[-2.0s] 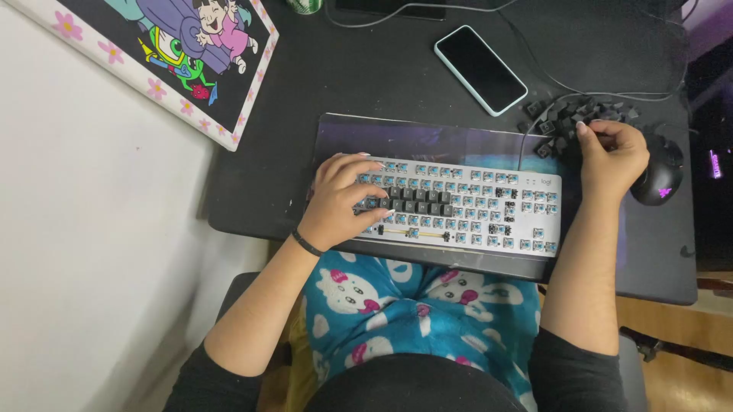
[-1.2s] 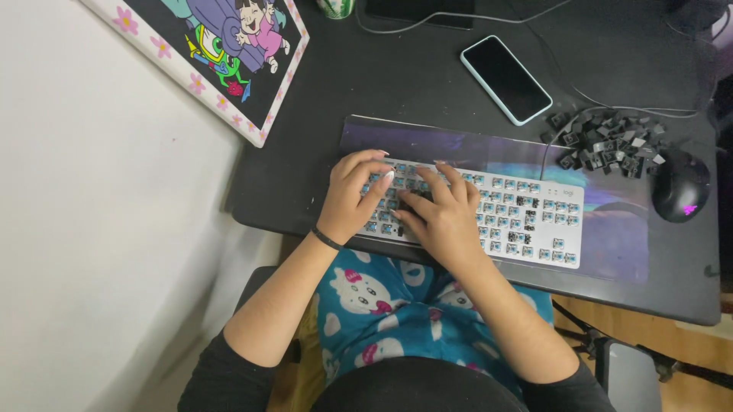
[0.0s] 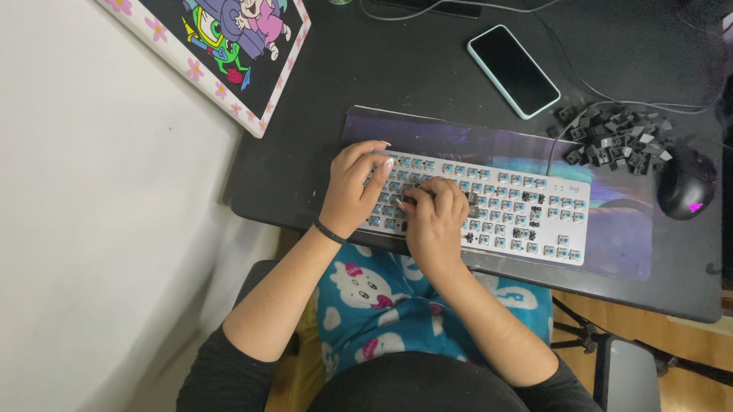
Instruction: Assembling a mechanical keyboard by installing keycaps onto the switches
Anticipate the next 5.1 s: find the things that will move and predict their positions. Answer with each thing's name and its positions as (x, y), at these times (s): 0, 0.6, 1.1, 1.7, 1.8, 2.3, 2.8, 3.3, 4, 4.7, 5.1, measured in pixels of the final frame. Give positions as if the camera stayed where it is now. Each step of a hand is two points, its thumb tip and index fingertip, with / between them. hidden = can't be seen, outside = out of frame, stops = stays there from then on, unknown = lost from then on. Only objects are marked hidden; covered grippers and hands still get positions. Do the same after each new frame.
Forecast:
left hand: (389, 164)/(387, 166) (387, 164)/(386, 167) (382, 159)/(387, 164) (355, 141)/(372, 144) (357, 142)/(374, 145) (362, 141)/(377, 146) (368, 144)/(383, 147) (367, 143)/(382, 146) (375, 148)/(383, 153) (384, 149)/(388, 154) (413, 180)/(409, 168)
right hand: (400, 199)/(412, 193) (401, 199)/(412, 194) (401, 198)/(413, 193) (403, 203)/(409, 192) (403, 204)/(411, 191) (400, 201)/(414, 195) (403, 198)/(413, 192) (403, 203)/(411, 194) (468, 203)/(489, 203) (468, 219)/(483, 204) (477, 242)/(487, 216)

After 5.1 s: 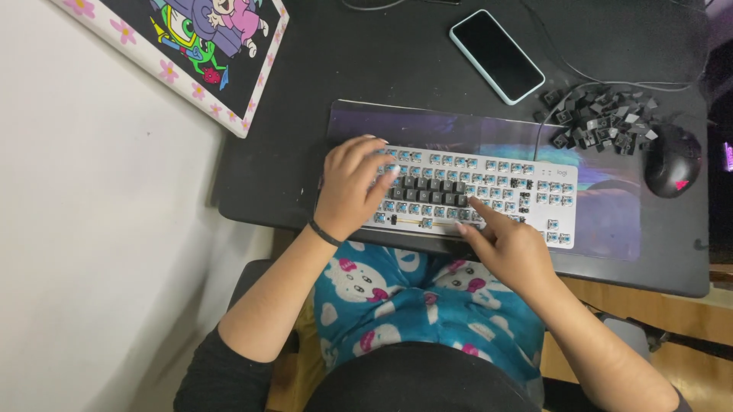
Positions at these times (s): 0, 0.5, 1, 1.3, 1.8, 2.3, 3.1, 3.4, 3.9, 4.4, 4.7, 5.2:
left hand: (396, 173)/(392, 161) (464, 201)/(467, 186) (459, 208)/(468, 190) (460, 210)/(468, 192) (461, 209)/(469, 194) (460, 208)/(466, 196) (461, 209)/(468, 188) (436, 176)/(447, 163) (391, 188)/(391, 176) (409, 205)/(381, 185) (412, 213)/(386, 186) (409, 209)/(391, 187)
right hand: (464, 232)/(473, 205) (459, 243)/(466, 212) (500, 210)/(469, 209) (508, 203)/(467, 206) (511, 206)/(464, 204) (518, 213)/(471, 203) (509, 223)/(481, 208) (473, 210)/(472, 194) (439, 208)/(443, 176) (411, 217)/(412, 171) stops

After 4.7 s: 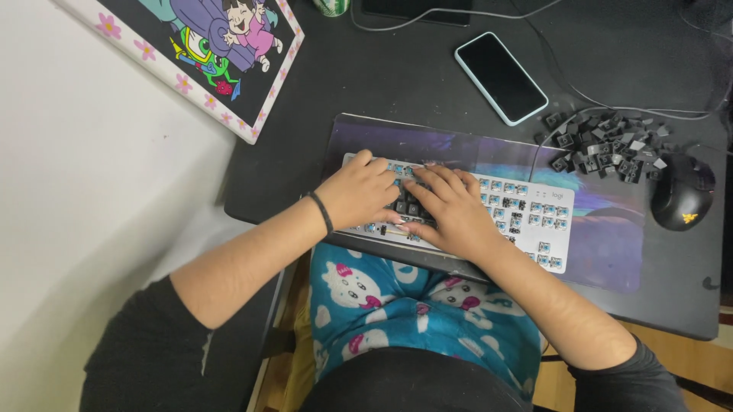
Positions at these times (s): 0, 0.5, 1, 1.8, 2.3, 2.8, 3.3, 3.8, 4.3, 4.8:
left hand: (404, 224)/(382, 195) (402, 219)/(386, 196) (402, 218)/(384, 199) (401, 219)/(382, 199) (400, 223)/(384, 196) (380, 203)/(381, 187) (347, 180)/(349, 174) (337, 152)/(337, 150) (349, 152)/(350, 148) (346, 151)/(351, 146)
right hand: (402, 228)/(406, 183) (402, 226)/(402, 187) (402, 227)/(401, 189) (403, 226)/(401, 190) (402, 227)/(402, 188) (401, 223)/(402, 189) (380, 213)/(376, 193) (381, 207)/(381, 196) (382, 206)/(387, 196) (383, 203)/(392, 199)

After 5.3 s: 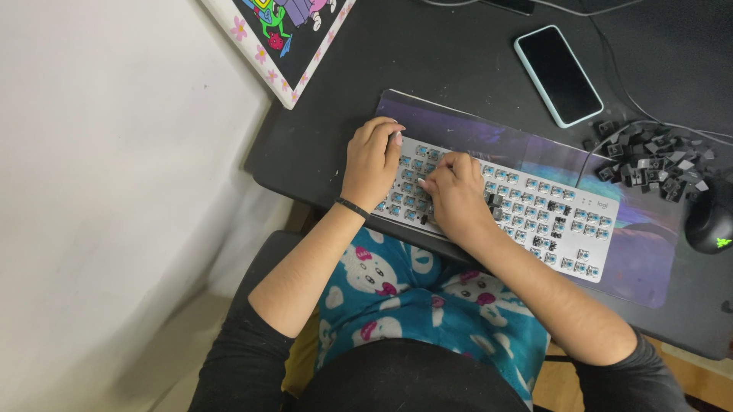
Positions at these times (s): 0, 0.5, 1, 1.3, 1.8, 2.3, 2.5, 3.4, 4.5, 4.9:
left hand: (398, 134)/(402, 131) (399, 137)/(402, 132) (409, 147)/(411, 138) (444, 201)/(445, 176) (449, 205)/(452, 176) (448, 203)/(451, 176) stops
right hand: (423, 179)/(433, 186) (424, 187)/(428, 185) (476, 191)/(477, 176) (481, 226)/(500, 187) (481, 219)/(498, 189) (476, 214)/(496, 197) (477, 207)/(496, 197) (489, 194)/(503, 194) (663, 160)/(683, 151) (665, 155)/(678, 139)

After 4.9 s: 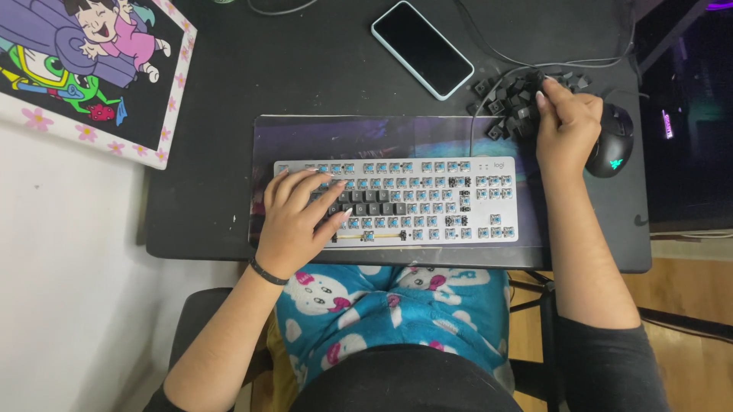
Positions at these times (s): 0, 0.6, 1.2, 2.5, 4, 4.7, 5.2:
right hand: (542, 99)/(547, 81) (399, 217)/(405, 194) (389, 217)/(409, 204) (505, 110)/(523, 109) (372, 215)/(383, 189) (380, 197)/(389, 188) (379, 194)/(387, 189)

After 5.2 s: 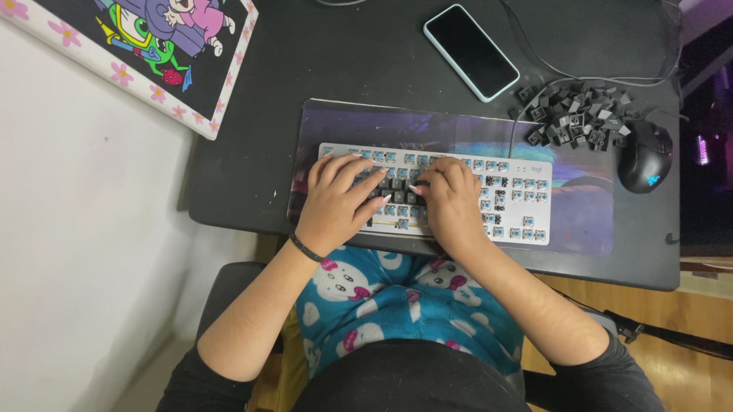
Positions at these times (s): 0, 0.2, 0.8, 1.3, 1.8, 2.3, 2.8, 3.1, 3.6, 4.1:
right hand: (415, 185)/(423, 180) (417, 182)/(425, 178) (571, 101)/(580, 101) (530, 117)/(536, 108) (415, 205)/(430, 191) stops

